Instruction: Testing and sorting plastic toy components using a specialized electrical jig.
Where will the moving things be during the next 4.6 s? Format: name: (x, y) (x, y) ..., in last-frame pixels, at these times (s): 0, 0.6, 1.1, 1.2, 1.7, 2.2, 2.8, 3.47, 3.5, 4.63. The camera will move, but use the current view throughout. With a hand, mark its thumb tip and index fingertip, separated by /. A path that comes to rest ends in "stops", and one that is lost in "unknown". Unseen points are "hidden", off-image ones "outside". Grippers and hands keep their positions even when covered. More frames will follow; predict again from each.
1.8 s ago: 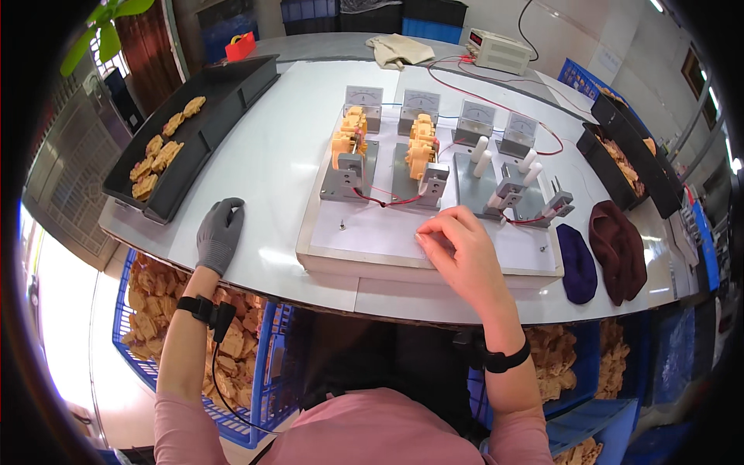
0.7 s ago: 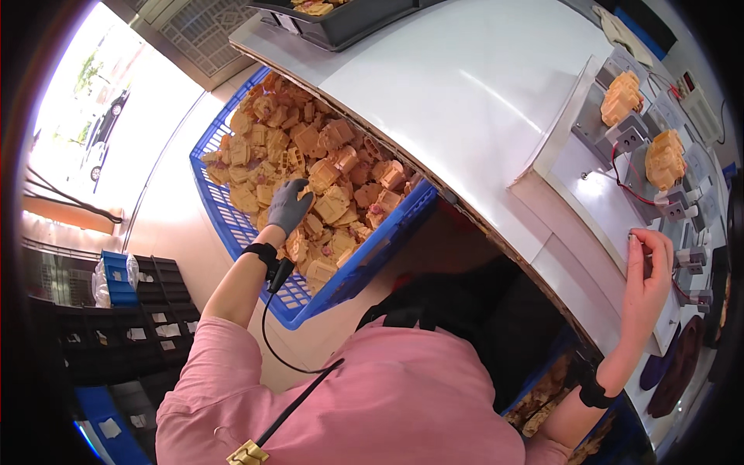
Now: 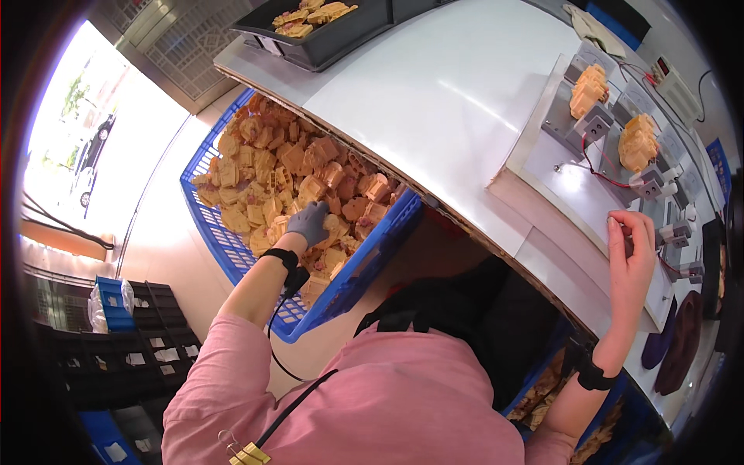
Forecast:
yellow plastic toy gearbox: hidden (421, 184) (574, 163) (598, 152) (662, 156) (665, 192) stops
left hand: (326, 233)/(325, 210) (412, 216)/(416, 152) (562, 202)/(581, 143) (599, 189)/(614, 130) (663, 155)/(680, 151) (652, 215)/(693, 210) (399, 101)/(397, 93) (396, 103)/(396, 97) stops
right hand: (616, 222)/(616, 218) (672, 262)/(678, 252) (652, 251)/(667, 237) (654, 243)/(668, 231) (654, 250)/(666, 231) (658, 250)/(671, 236) (648, 248)/(647, 251) stops

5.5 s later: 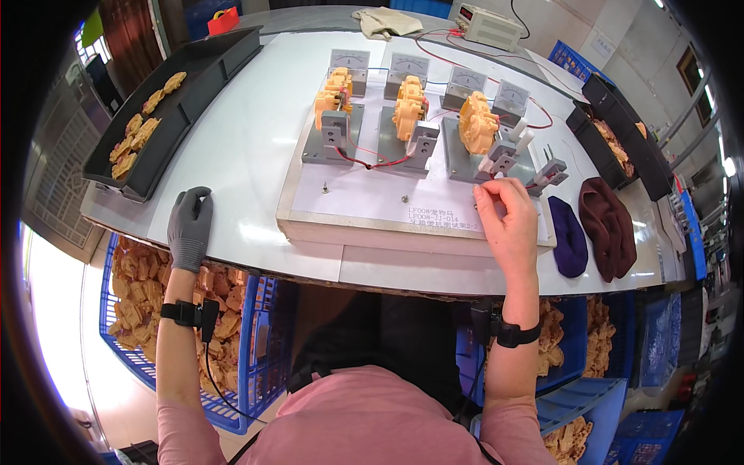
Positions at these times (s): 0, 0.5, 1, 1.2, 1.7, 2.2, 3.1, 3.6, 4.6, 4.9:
left hand: (206, 199)/(205, 194) (206, 199)/(205, 194) (204, 196)/(203, 193) (203, 195)/(203, 193) (203, 195)/(203, 193) (204, 195)/(204, 194) (203, 195)/(203, 192) (204, 195)/(204, 193) (213, 189)/(215, 186) (320, 192)/(318, 176)

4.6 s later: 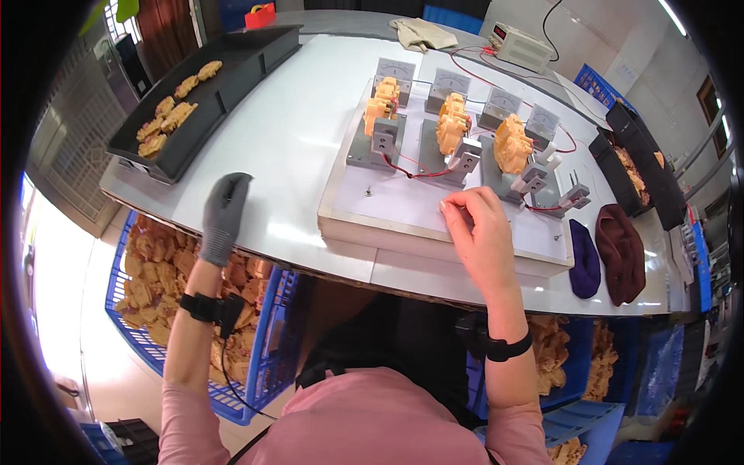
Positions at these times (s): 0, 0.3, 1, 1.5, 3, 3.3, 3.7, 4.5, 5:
left hand: (247, 180)/(249, 177) (360, 195)/(360, 179) (360, 193)/(357, 188) (362, 192)/(360, 186) (364, 192)/(362, 185) (355, 197)/(355, 188) stops
right hand: (447, 209)/(449, 209) (449, 205)/(452, 205) (449, 207)/(452, 207) (448, 206)/(451, 206) (451, 205)/(452, 203) (447, 212)/(448, 206) (444, 214)/(446, 210) (531, 220)/(528, 213) (446, 213)/(449, 208)

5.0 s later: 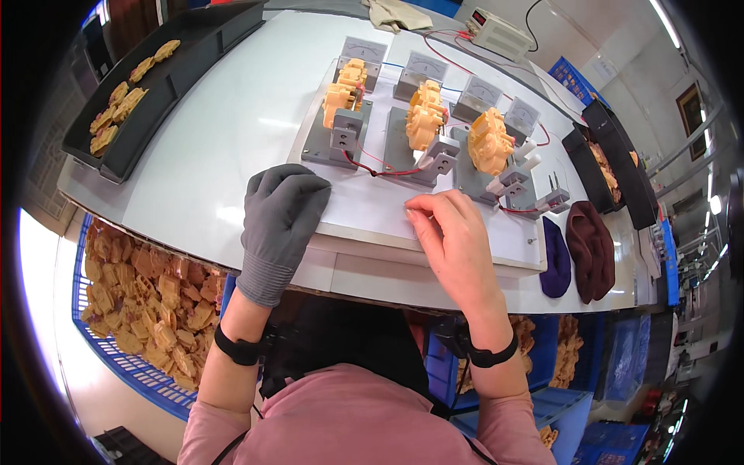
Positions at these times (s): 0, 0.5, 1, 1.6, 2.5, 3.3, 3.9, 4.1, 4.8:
left hand: (315, 197)/(314, 186) (317, 198)/(316, 187) (310, 196)/(310, 185) (317, 197)/(315, 184) (318, 198)/(314, 184) (315, 199)/(313, 186) (319, 189)/(315, 184) (321, 189)/(315, 176) (202, 210)/(339, 153)
right hand: (414, 215)/(417, 210) (463, 220)/(464, 211) (487, 228)/(485, 223) (482, 231)/(482, 222) (465, 219)/(464, 211) (415, 217)/(424, 206) (434, 212)/(435, 220) (433, 211)/(433, 221) (366, 268)/(369, 240)

